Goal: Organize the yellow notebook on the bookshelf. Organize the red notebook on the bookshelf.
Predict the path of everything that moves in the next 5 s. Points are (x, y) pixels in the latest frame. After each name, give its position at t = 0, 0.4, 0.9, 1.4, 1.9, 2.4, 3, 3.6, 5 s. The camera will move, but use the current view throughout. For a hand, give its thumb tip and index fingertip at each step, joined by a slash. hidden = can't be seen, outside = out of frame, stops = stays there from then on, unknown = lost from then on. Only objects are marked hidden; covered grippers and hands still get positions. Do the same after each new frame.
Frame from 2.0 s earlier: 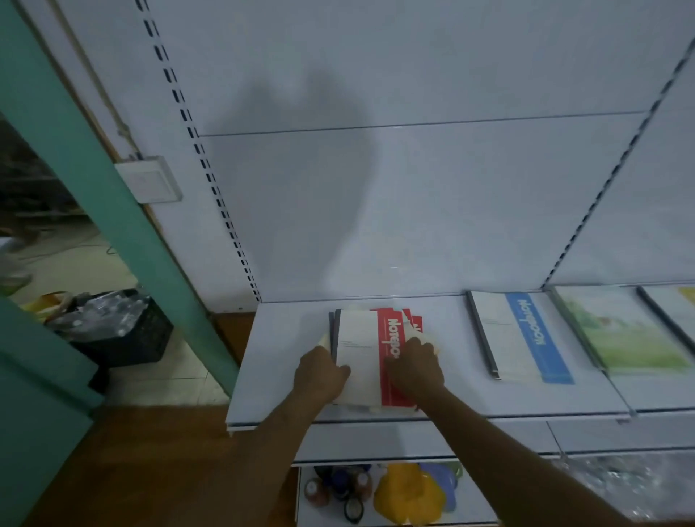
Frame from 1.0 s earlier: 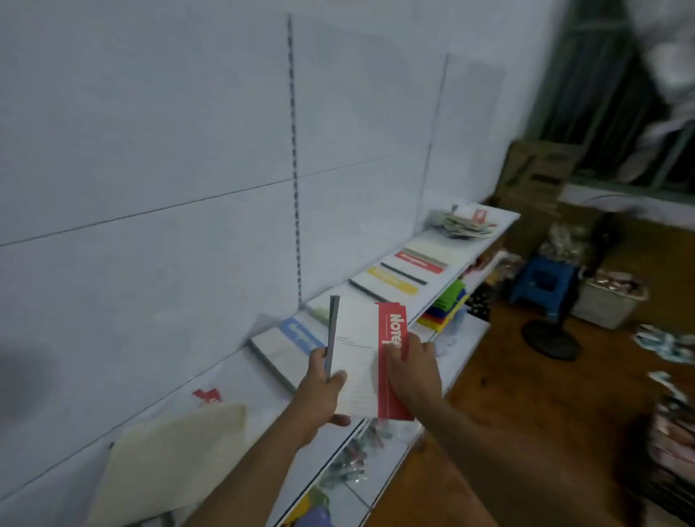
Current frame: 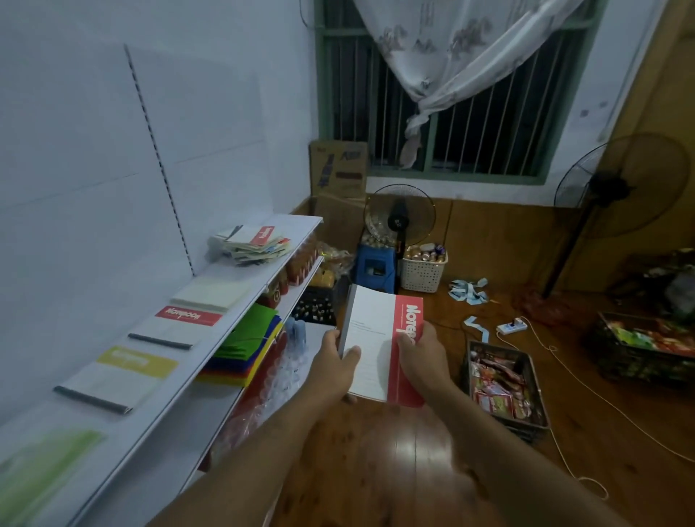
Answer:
red-striped white notebooks: (382, 346) (349, 275) (291, 253) (203, 291) (177, 321) stops
left hand: (355, 342)/(341, 326) (325, 270)/(319, 262) (273, 253)/(268, 251) (200, 294)/(184, 298) (187, 331)/(165, 332) (158, 315)/(143, 332) outside unknown
right hand: (400, 327)/(413, 320) (360, 261)/(375, 258) (297, 239)/(303, 236) (211, 275)/(209, 270) (179, 306)/(185, 305) (154, 312)/(157, 314) outside unknown

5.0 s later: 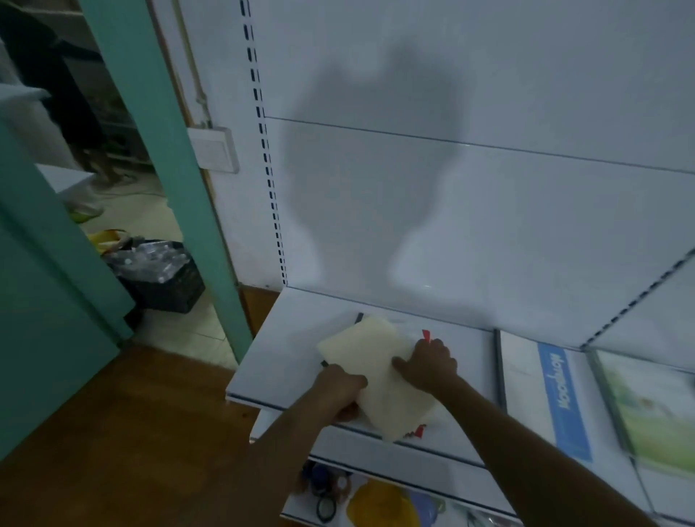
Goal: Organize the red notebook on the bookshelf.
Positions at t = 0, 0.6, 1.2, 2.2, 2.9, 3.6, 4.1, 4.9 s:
plain cream notebooks: (378, 375) (393, 364) (545, 388) hidden hidden outside outside outside
left hand: (366, 383)/(356, 382) (384, 358)/(354, 351) (532, 371)/(509, 346) unknown
right hand: (393, 356)/(419, 346) (410, 338)/(424, 339) (590, 381)/(591, 400) unknown

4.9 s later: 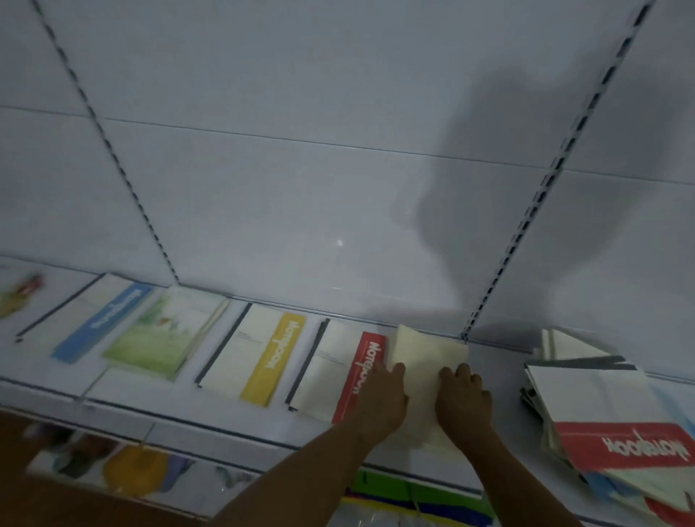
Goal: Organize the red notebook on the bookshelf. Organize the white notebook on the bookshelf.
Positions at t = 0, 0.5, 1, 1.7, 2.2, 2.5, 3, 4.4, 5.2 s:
plain cream notebooks: (426, 386) (401, 381) stops
green illustrated notebook: outside outside outside outside outside outside outside (164, 320) (159, 326)
left hand: (406, 390)/(400, 362) (148, 413)/(148, 410) outside outside outside outside outside (118, 329)/(135, 315) (11, 305)/(16, 306)
right hand: (447, 383)/(446, 372) (201, 352)/(210, 349) outside outside outside outside outside (148, 332)/(174, 333) (67, 294)/(84, 289)

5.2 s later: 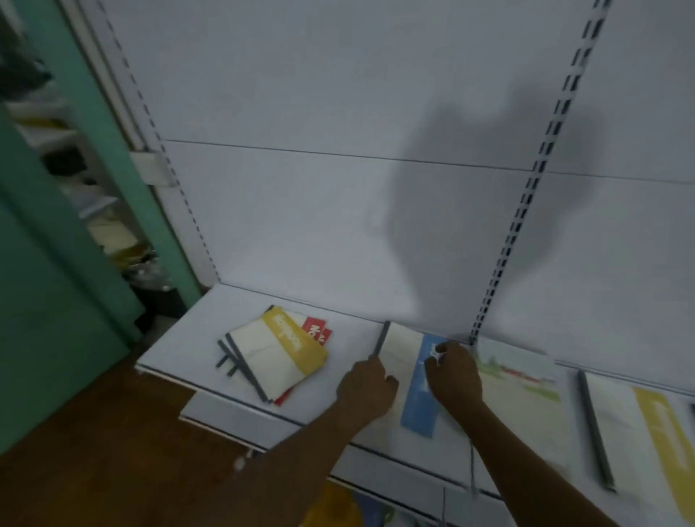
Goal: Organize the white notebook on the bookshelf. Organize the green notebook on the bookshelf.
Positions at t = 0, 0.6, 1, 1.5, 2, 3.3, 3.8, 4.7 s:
yellow-striped white notebooks: (276, 350) (270, 353) (276, 363) (364, 334) (623, 462) outside (654, 450) (640, 435)
left hand: (391, 371)/(378, 369) (238, 362)/(235, 373) (244, 376)/(235, 365) (331, 343)/(326, 328) (566, 425)/(567, 383) outside (641, 454)/(612, 419) (477, 405)/(469, 408)
right hand: (430, 358)/(437, 351) (285, 350)/(300, 342) (277, 371)/(305, 355) (383, 339)/(388, 345) (663, 494)/(682, 487) outside (692, 471)/outside (515, 367)/(508, 364)

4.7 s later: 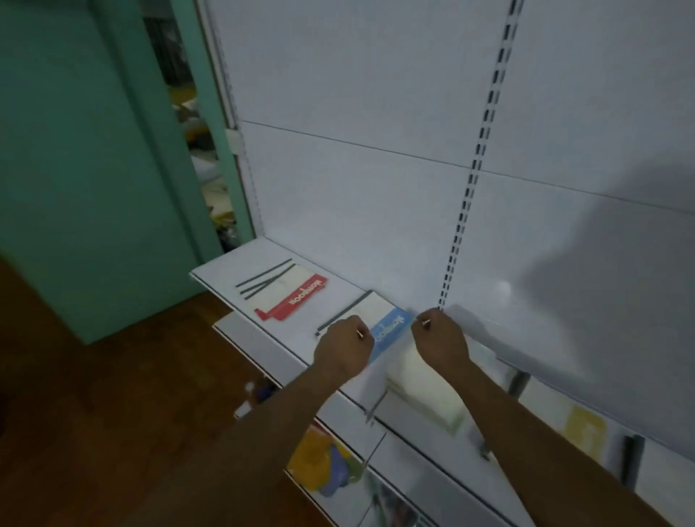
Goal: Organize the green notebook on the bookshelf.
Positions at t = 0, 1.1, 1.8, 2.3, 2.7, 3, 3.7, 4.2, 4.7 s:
red-striped white notebooks: (285, 290) (285, 290) (285, 290) (281, 290) (274, 288) (277, 280) (270, 259) (259, 350) outside
left hand: (367, 332)/(365, 335) (131, 292)/(134, 297) (248, 248)/(249, 249) (255, 274)/(257, 271) (254, 282)/(255, 276) (254, 271)/(259, 263) (261, 254)/(272, 243) (251, 323)/(255, 329) outside
right hand: (416, 321)/(418, 322) (179, 267)/(186, 270) (280, 245)/(285, 252) (283, 293)/(289, 301) (267, 289)/(283, 298) (278, 278)/(286, 294) (276, 245)/(282, 249) (250, 357)/(261, 363) outside

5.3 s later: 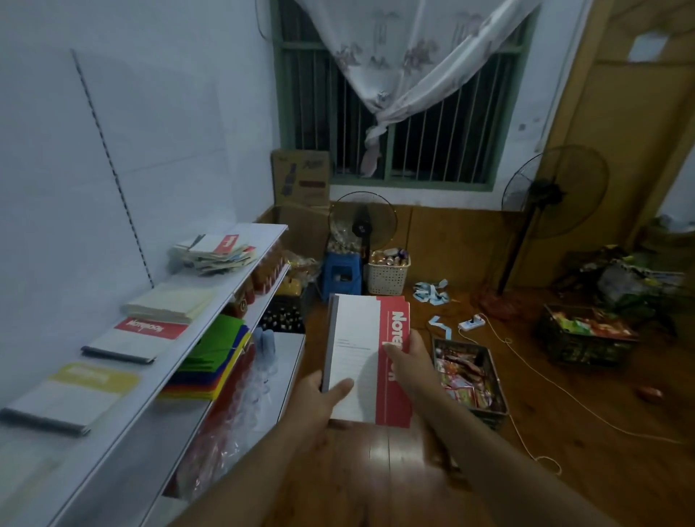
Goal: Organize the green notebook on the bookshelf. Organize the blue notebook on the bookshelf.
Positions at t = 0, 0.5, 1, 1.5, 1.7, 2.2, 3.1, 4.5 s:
red-striped white notebooks: (368, 360) (356, 278) (289, 253) (175, 296) (151, 320) (139, 335) (154, 315) (154, 315)
left hand: (355, 381)/(348, 374) (345, 285)/(338, 283) (280, 259)/(271, 256) (172, 306)/(157, 313) (152, 327)/(129, 341) (142, 342)/(117, 356) (204, 241)/(191, 243) (217, 237)/(208, 243)
right hand: (387, 340)/(394, 330) (367, 264)/(373, 261) (297, 243)/(300, 241) (191, 288)/(187, 285) (170, 306)/(168, 310) (153, 327)/(149, 310) (241, 232)/(240, 235) (214, 230)/(216, 235)

